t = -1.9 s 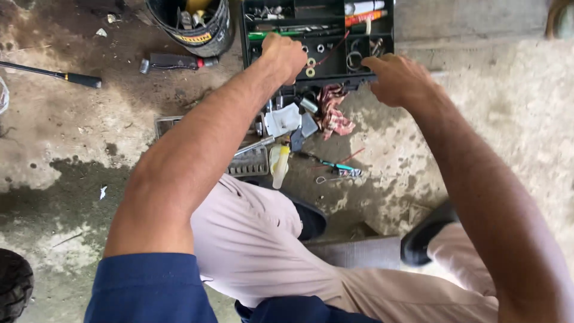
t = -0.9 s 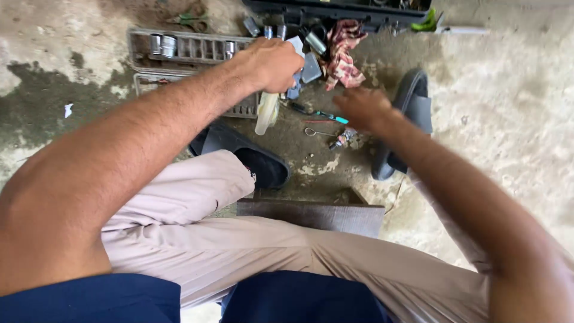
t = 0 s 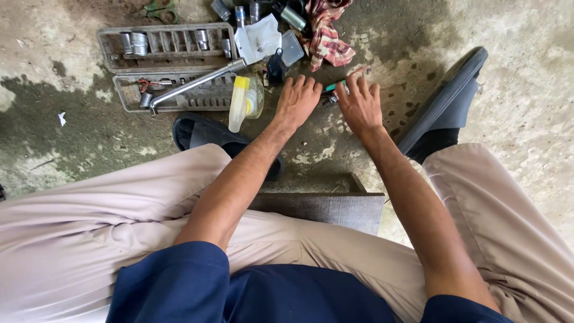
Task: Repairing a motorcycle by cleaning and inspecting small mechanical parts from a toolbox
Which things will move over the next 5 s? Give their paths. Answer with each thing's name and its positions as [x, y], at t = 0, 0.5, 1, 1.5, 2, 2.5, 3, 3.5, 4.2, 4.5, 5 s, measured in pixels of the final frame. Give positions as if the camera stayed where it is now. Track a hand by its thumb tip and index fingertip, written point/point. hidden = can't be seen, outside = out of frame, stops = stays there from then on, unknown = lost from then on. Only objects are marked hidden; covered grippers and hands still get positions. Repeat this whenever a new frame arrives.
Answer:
red and cream checkered rag: [326, 36] [326, 36] [326, 36] [326, 36] [321, 9] [324, 24] stops
spray bottle with yellow and white trigger: [245, 101] [245, 101] [245, 101] [245, 101] [245, 101] [235, 96] outside outside outside outside outside
teal and black toothbrush: [330, 88] [329, 85] [327, 75] [308, 57] [296, 57] [305, 54] stops
left hand: [312, 89]/[316, 88] [314, 87]/[309, 87] [313, 66]/[312, 72] [285, 40]/[285, 40] [231, 14]/[236, 13] [229, 2]/outside outside outside outside outside outside
right hand: [339, 95]/[341, 87] [348, 89]/[347, 91] [348, 79]/[347, 78] [346, 87]/[335, 69] [314, 55]/[304, 47] [230, 113]/[238, 78] outside outside outside outside [401, 55]/[419, 71]

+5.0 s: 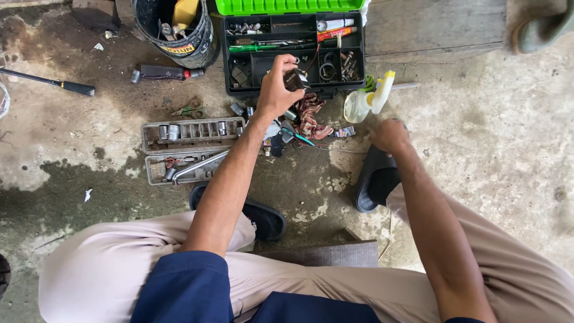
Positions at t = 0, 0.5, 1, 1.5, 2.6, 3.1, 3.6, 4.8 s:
red and cream checkered rag: [311, 117] [311, 117] [311, 117] [311, 117] [313, 112] [289, 111] [265, 106] [305, 68]
small black boxy component: [296, 80] [268, 92] [259, 128] [278, 125] hidden hidden hidden hidden
left hand: [301, 90]/[293, 61] [279, 98]/[264, 71] [261, 137]/[259, 115] [282, 127]/[273, 130] [308, 129]/[307, 121] [285, 111]/[280, 110] [265, 93]/[267, 91] [292, 40]/[296, 44]
right hand: [368, 131]/[382, 140] [336, 128]/[324, 120] [322, 130]/[319, 125] [353, 72]/[347, 65] [331, 71]/[330, 64] [318, 120]/[316, 112] [345, 70]/[341, 59] [342, 19]/[343, 32]

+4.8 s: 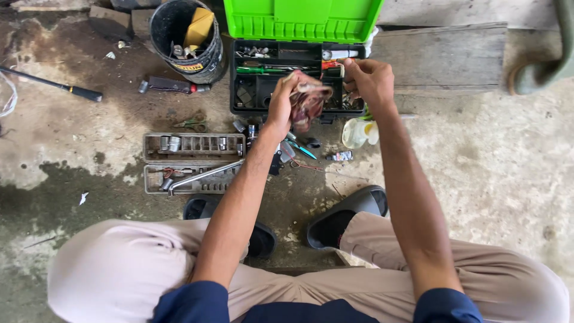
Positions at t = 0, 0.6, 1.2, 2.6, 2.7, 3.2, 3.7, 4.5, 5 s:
red and cream checkered rag: [307, 101] [428, 157] [436, 188] [222, 126] [223, 129] [208, 132] [202, 138] [205, 155] [165, 119]
small metal bolt-like part: [345, 83] [392, 117] [461, 167] [232, 96] [221, 100] [215, 120] [208, 123] [195, 134] [188, 124]
left hand: [296, 77]/[301, 78] [446, 154]/[442, 145] [480, 178]/[455, 193] [198, 110]/[205, 95] [211, 120]/[204, 94] [219, 127]/[212, 112] [201, 133]/[198, 118] [184, 130]/[200, 132] [155, 131]/[135, 107]
right hand: [346, 60]/[346, 70] [459, 131]/[438, 149] [460, 165]/[451, 167] [239, 101]/[235, 87] [234, 101]/[228, 89] [225, 111]/[220, 109] [212, 127]/[208, 108] [195, 135]/[187, 130] [194, 123]/[182, 114]

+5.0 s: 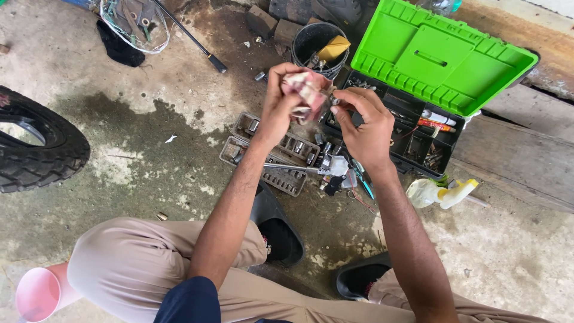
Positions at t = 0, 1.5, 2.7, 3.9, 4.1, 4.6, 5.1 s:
red and cream checkered rag: [307, 93] [323, 119] [324, 145] [341, 131] [329, 130] [325, 129] [324, 129]
small metal bolt-like part: [335, 100] hidden [337, 117] hidden hidden [337, 112] [337, 114]
left hand: [301, 97]/[296, 74] [328, 112]/[330, 102] [334, 113]/[325, 127] [345, 114]/[351, 116] [337, 99]/[344, 104] [329, 112]/[332, 98] [329, 105]/[331, 101]
right hand: [337, 103]/[337, 91] [339, 115]/[336, 116] [337, 121]/[341, 124] [351, 118]/[352, 121] [350, 116]/[348, 114] [343, 113]/[344, 109] [345, 113]/[342, 110]

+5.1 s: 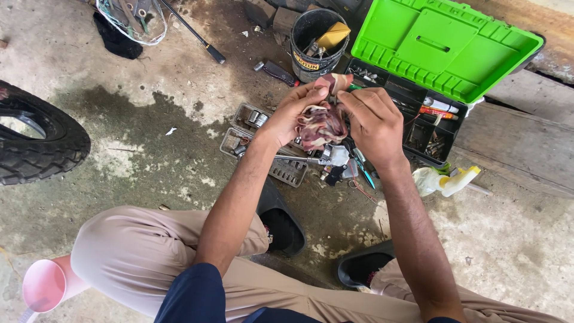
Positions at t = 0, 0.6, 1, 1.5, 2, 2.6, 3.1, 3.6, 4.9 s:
red and cream checkered rag: [323, 117] [333, 109] [327, 114] [336, 113] [330, 116] [337, 100] [334, 98] [344, 95] [379, 120]
left hand: [328, 91]/[330, 88] [337, 93]/[342, 81] [328, 106]/[332, 102] [334, 100]/[341, 94] [337, 104]/[336, 100] [330, 99]/[342, 97] [326, 102]/[334, 99] [336, 106]/[340, 97] [365, 124]/[377, 122]
right hand: [343, 98]/[340, 95] [346, 99]/[347, 96] [337, 109]/[336, 109] [348, 97]/[353, 94] [342, 103]/[343, 101] [338, 106]/[333, 110] [340, 105]/[333, 110] [349, 105]/[345, 123] [379, 128]/[372, 143]

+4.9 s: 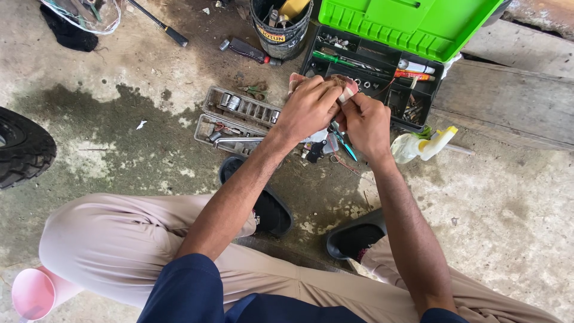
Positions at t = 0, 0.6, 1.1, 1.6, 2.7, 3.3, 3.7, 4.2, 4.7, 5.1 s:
red and cream checkered rag: [344, 88] [344, 89] [351, 90] [347, 88] [352, 88] [352, 87] [354, 87] [356, 87] [357, 92] [351, 90]
left hand: [330, 94]/[341, 90] [330, 95]/[340, 88] [336, 96]/[348, 89] [330, 94]/[345, 88] [335, 97]/[350, 91] [336, 96]/[350, 88] [339, 97]/[353, 88] [339, 94]/[355, 88] [338, 96]/[355, 89] [333, 95]/[352, 85]
right hand: [344, 96]/[338, 112] [342, 97]/[335, 108] [351, 96]/[349, 116] [345, 98]/[344, 112] [356, 94]/[349, 117] [352, 93]/[345, 116] [355, 95]/[345, 119] [360, 96]/[351, 119] [360, 97]/[357, 118] [355, 97]/[349, 119]

